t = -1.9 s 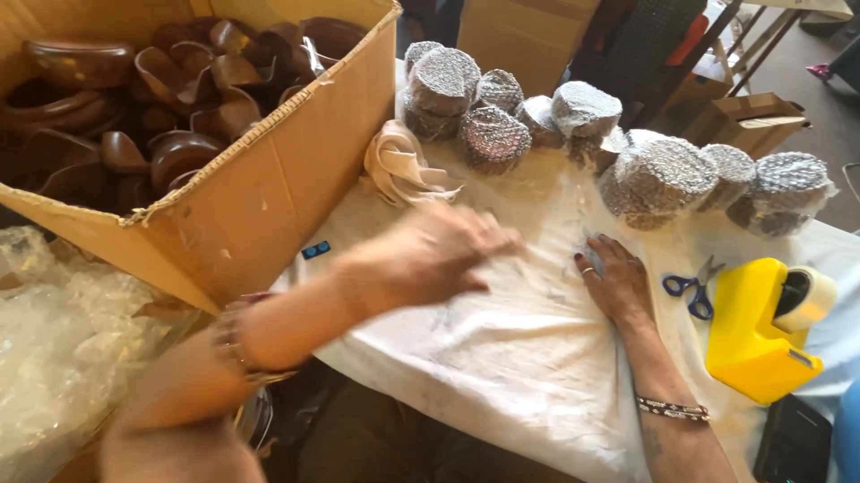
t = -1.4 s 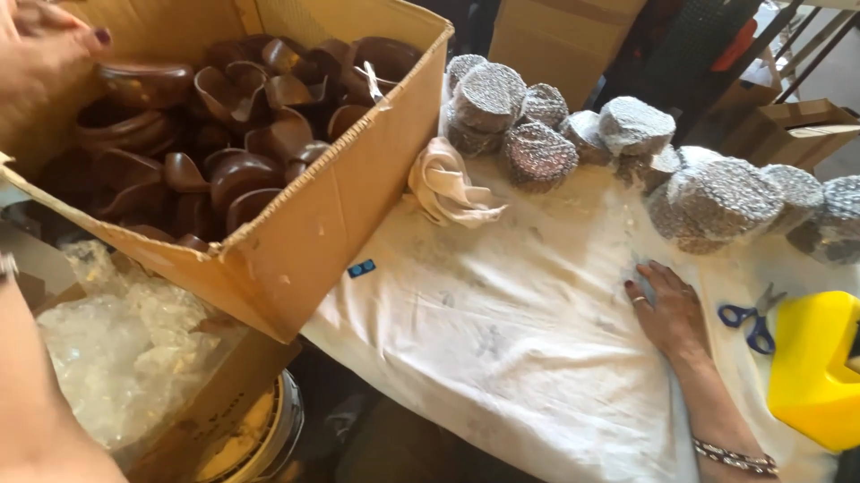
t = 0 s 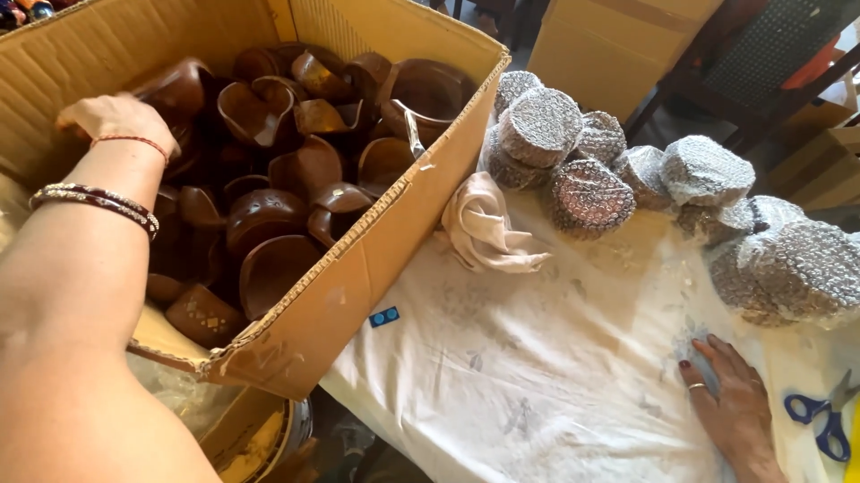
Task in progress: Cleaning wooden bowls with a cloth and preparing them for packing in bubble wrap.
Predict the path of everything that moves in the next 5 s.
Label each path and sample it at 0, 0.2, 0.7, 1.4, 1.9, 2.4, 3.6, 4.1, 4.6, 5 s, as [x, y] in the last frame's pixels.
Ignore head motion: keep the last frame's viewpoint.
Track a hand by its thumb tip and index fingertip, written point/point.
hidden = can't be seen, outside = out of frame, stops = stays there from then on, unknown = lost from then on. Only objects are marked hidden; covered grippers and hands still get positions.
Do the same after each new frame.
round brown wooden bowl with grooved rim: [141, 123] [156, 136] [187, 105] [366, 52] [543, 429] [556, 371] [539, 363] [547, 357] [638, 331] [641, 321]
pale cream wiping cloth: [486, 228] [486, 228] [486, 228] [486, 228] [486, 228] [486, 228] [665, 381] [636, 361] [694, 348] [730, 352]
left hand: [168, 151]/[136, 118] [175, 163]/[149, 139] [156, 42]/[162, 42] [385, 133]/[354, 129] outside [577, 330]/[563, 323] [624, 380]/[640, 352] [539, 317]/[548, 300] [627, 309]/[631, 292] [643, 362]/[629, 348]
right hand: [687, 370]/[697, 343] [684, 370]/[695, 344] [682, 371]/[692, 346] [676, 362]/[688, 341] [675, 359]/[686, 338] [675, 357]/[686, 336] [637, 376]/[657, 337] [624, 382]/[642, 331] [673, 362]/[691, 334] [694, 358]/[715, 340]

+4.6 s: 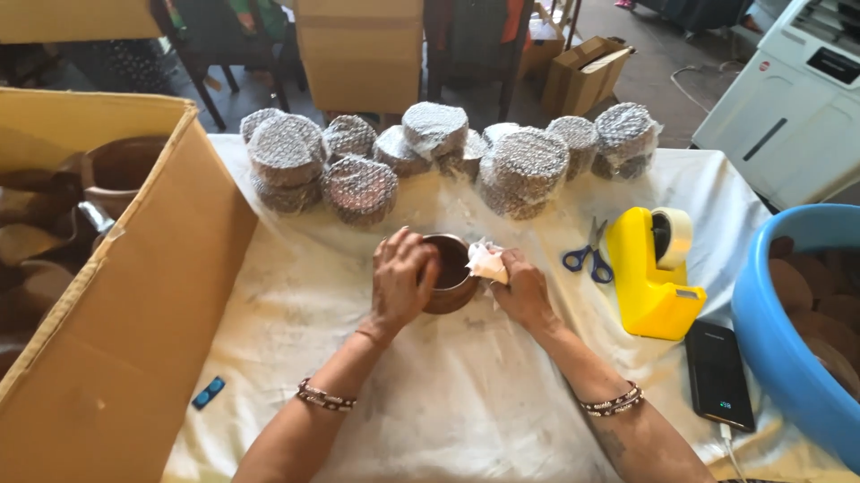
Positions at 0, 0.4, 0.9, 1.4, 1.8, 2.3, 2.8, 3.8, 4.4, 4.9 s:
round brown wooden bowl with grooved rim: [442, 274] [442, 265] [469, 296] [474, 293] [471, 292] [461, 280] [486, 296] [457, 286] [474, 281] [473, 283]
pale cream wiping cloth: [488, 262] [500, 252] [491, 255] [508, 256] [496, 256] [466, 283] [508, 237] [447, 295] [522, 234] [514, 235]
left hand: [429, 262]/[425, 246] [462, 295]/[448, 290] [453, 291]/[458, 289] [451, 286]/[460, 265] [489, 327]/[458, 254] [482, 331]/[475, 296] [477, 340]/[479, 286] [469, 301]/[446, 253] [480, 320]/[454, 266] [483, 319]/[463, 271]
right hand: [494, 280]/[494, 251] [499, 269]/[504, 247] [489, 264]/[494, 247] [508, 259]/[506, 245] [495, 263]/[488, 255] [464, 295]/[474, 264] [513, 254]/[501, 247] [456, 310]/[453, 278] [515, 250]/[514, 240] [505, 255]/[497, 242]

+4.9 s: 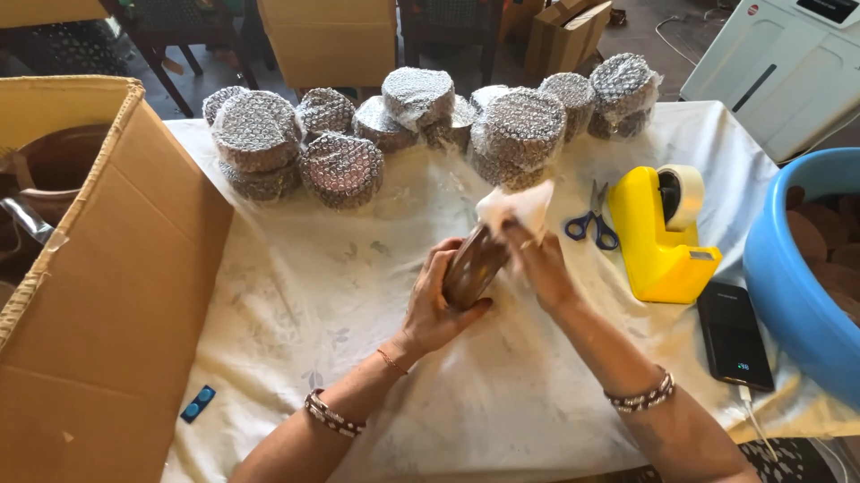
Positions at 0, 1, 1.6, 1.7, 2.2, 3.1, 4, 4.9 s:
round brown wooden bowl with grooved rim: [476, 266] [485, 259] [492, 271] [495, 270] [475, 276] [483, 264] [468, 268] [480, 255]
pale cream wiping cloth: [516, 211] [537, 201] [521, 209] [521, 211] [501, 235] [450, 268] [497, 235] [469, 254]
left hand: [488, 302]/[463, 253] [488, 305]/[459, 248] [496, 312]/[476, 254] [492, 315]/[480, 261] [487, 303]/[471, 265] [436, 264]/[457, 251] [441, 256]/[454, 244] [458, 285]/[426, 228]
right hand: [506, 233]/[497, 220] [527, 224]/[516, 212] [518, 228]/[505, 217] [526, 224]/[512, 215] [496, 252]/[500, 234] [450, 298]/[440, 257] [493, 242]/[492, 232] [458, 287]/[477, 260]

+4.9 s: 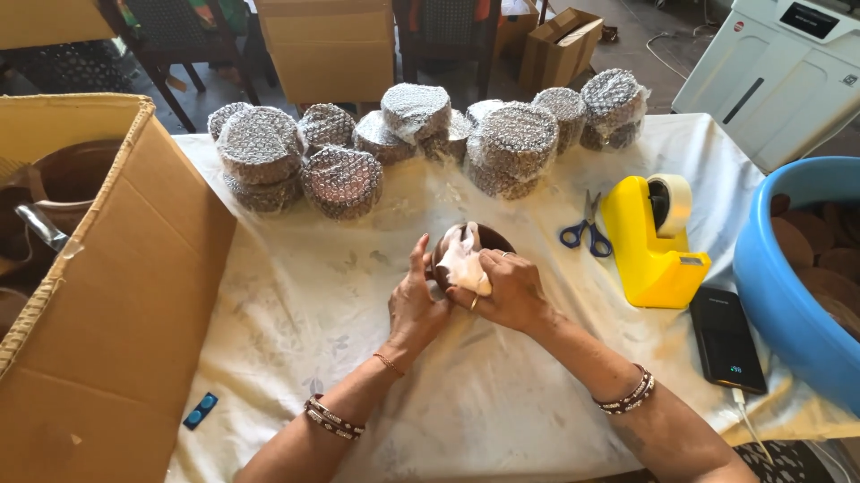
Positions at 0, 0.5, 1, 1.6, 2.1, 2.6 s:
pale cream wiping cloth: [464, 260] [488, 279] [482, 286] [476, 299] [484, 279] [499, 271]
left hand: [454, 291]/[422, 235] [432, 262]/[447, 233] [448, 268]/[462, 238] stops
right hand: [453, 293]/[472, 266] [451, 301]/[456, 267] [449, 313]/[448, 284] [450, 322]/[451, 294] [468, 282]/[468, 269] [465, 291]/[463, 284]

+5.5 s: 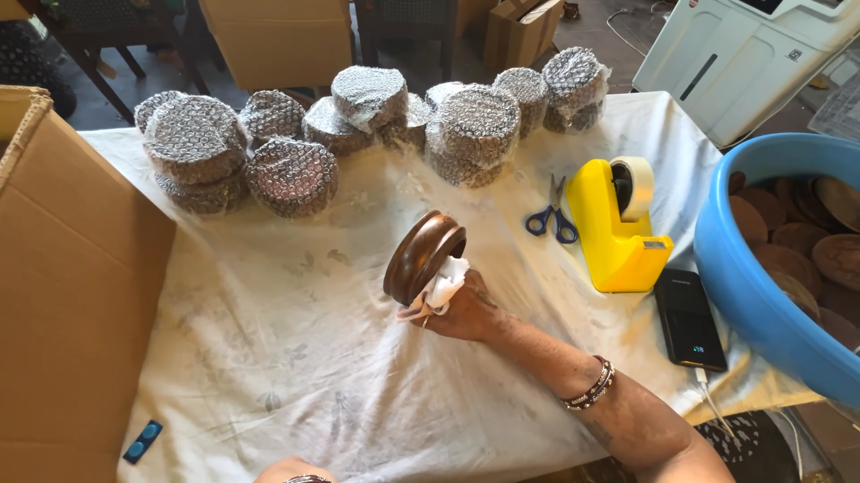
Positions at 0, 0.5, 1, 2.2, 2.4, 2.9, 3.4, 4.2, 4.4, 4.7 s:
round brown wooden bowl with grooved rim: [423, 258] [423, 258] [425, 254] [434, 238] [429, 241] [429, 235] [431, 239] [437, 233] stops
pale cream wiping cloth: [442, 286] [441, 286] [442, 283] [464, 250] [439, 275] [456, 247] [451, 266] [448, 268] [455, 258] [474, 245]
right hand: [416, 317]/[404, 312] [412, 320]/[402, 314] [393, 308]/[386, 290] [435, 263]/[431, 255] [414, 295]/[411, 271] [422, 284]/[423, 253] [422, 291]/[423, 263] [436, 270]/[440, 248] [439, 265]/[442, 245] [437, 275]/[435, 248]

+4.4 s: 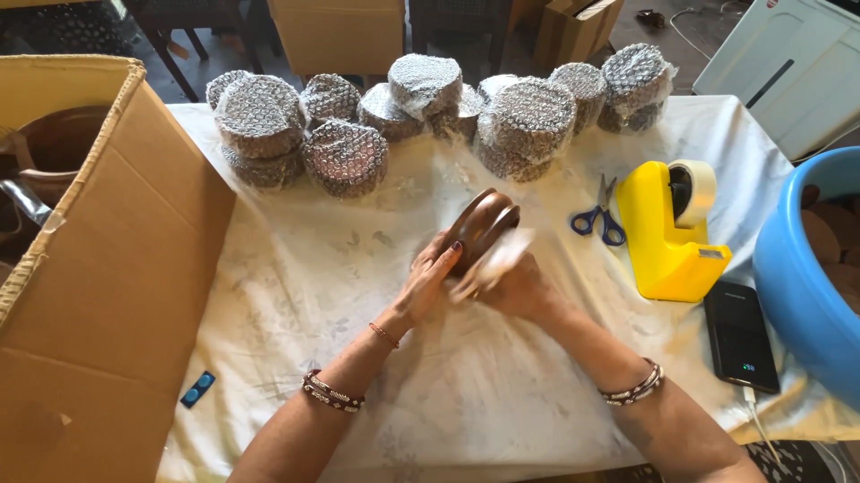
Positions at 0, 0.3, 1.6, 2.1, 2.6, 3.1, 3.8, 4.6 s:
pale cream wiping cloth: [496, 260] [517, 248] [512, 245] [485, 274] [519, 253] [485, 277] [513, 249] [506, 258]
left hand: [459, 246]/[469, 222] [457, 245]/[467, 222] [450, 242]/[467, 229] [446, 240]/[469, 238] [451, 245]/[467, 231] [445, 243]/[465, 239] [447, 239]/[468, 224] [438, 241]/[460, 227]
right hand: [479, 266]/[483, 246] [476, 276]/[477, 249] [472, 280]/[473, 252] [514, 302]/[513, 280] [489, 284]/[487, 265] [479, 267]/[474, 253] [470, 285]/[470, 258] [484, 257]/[475, 247]

